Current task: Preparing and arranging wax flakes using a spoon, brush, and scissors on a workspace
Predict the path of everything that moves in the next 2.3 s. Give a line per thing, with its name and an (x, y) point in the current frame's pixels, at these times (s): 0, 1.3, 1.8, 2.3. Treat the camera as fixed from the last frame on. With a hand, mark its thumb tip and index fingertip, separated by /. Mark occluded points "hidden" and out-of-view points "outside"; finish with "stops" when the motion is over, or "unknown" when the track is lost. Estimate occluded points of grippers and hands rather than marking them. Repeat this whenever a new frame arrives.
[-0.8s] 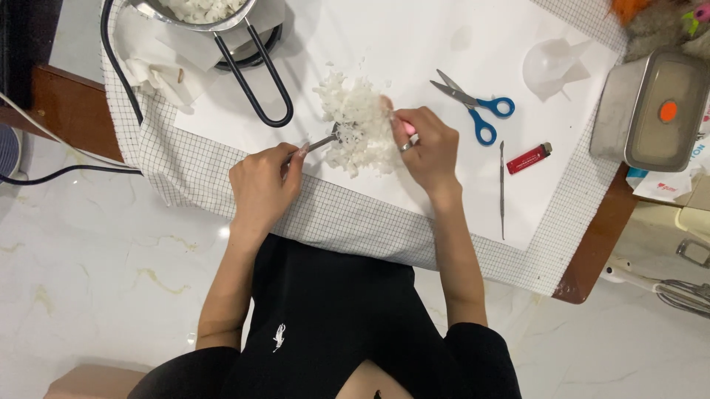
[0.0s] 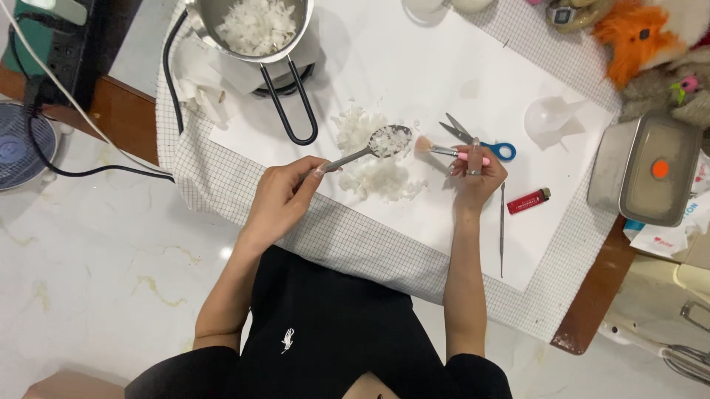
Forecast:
metal spoon: (366, 152) (210, 27) (204, 32) (310, 119)
pink-handled brush: (453, 152) (451, 144) (352, 94) (386, 125)
left hand: (319, 169)/(334, 174) (142, 62)/(171, 52) (142, 65)/(163, 59) (260, 168)/(269, 148)
right hand: (476, 142)/(459, 149) (474, 140)/(457, 149) (351, 97)/(346, 91) (382, 126)/(381, 124)

